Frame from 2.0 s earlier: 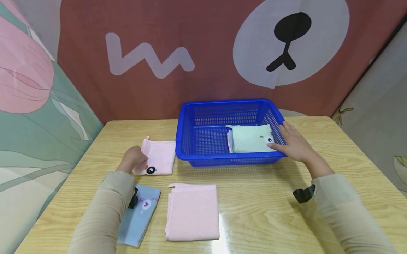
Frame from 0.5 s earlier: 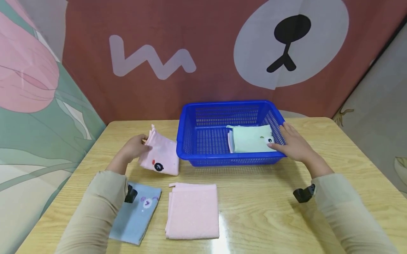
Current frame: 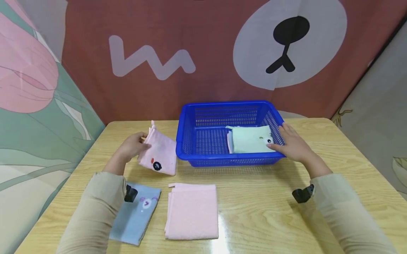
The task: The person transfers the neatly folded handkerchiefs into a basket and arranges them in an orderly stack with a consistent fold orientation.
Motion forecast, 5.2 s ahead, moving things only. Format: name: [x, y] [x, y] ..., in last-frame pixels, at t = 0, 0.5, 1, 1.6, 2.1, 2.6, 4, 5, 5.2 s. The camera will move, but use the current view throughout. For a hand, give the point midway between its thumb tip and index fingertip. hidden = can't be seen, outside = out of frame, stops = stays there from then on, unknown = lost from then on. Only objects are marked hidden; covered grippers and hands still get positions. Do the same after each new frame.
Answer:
pink handkerchief with black embroidered patch: [159, 151] [158, 148] [157, 144] [156, 140] [153, 135] [148, 132] [152, 121] [169, 120] [173, 122]
left hand: [151, 142] [150, 139] [146, 134] [146, 131] [142, 127] [137, 124] [140, 113] [157, 112] [161, 113]

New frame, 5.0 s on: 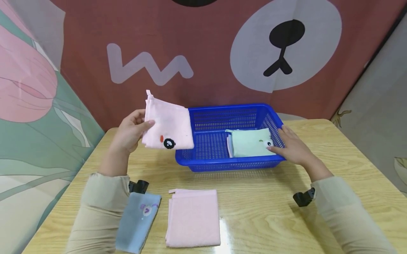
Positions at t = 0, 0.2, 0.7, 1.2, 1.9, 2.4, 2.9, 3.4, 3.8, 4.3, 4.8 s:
pink handkerchief with black embroidered patch: [168, 125] [172, 126] [180, 129] [185, 131] [191, 132] [197, 134] [202, 135] [207, 137] [210, 138] [212, 140] [213, 141]
left hand: [156, 116] [160, 117] [168, 121] [174, 122] [181, 124] [189, 124] [193, 127] [199, 128] [203, 129] [207, 131] [207, 133]

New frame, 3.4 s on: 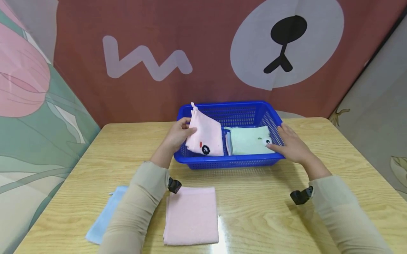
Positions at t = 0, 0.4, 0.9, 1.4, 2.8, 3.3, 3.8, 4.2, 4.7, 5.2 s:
pink handkerchief with black embroidered patch: [205, 135] [208, 135] [211, 137] [212, 139] [212, 142] [211, 143] [209, 145] stops
left hand: [197, 126] [202, 127] [205, 128] [206, 130] [208, 134] [203, 137] [201, 141] [197, 140] stops

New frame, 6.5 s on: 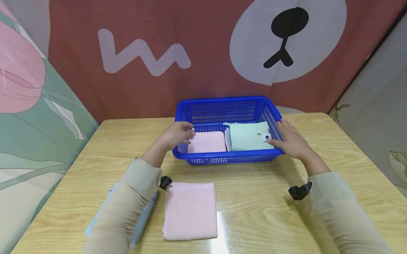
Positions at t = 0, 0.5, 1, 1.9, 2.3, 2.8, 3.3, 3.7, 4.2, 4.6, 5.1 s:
left hand: [195, 131] [186, 132] [177, 133] [164, 135] [158, 139] [152, 142] [145, 147] [143, 151] [140, 156] [137, 159] [133, 163]

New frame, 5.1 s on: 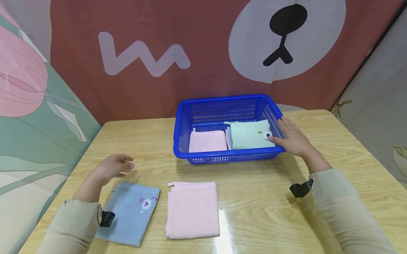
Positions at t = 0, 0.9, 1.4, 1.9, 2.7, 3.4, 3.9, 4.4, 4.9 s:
left hand: [135, 164] [131, 170] [129, 175] [128, 177] [124, 182] [123, 187] stops

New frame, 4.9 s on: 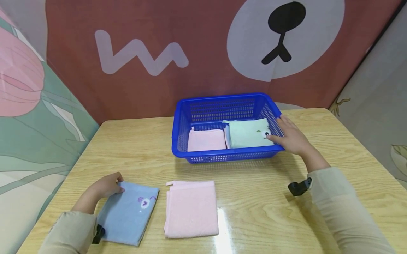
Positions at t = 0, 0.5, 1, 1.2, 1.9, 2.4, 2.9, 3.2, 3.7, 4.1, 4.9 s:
blue handkerchief with bear design: [127, 213] [127, 212] [127, 213] [128, 213] [128, 212] [129, 209] [129, 206] [130, 204] [130, 202] [131, 199] [133, 190]
left hand: [124, 187] [124, 188] [125, 186] [125, 185] [124, 182] [123, 179] [124, 176] [124, 175] [124, 173] [123, 171] [121, 167]

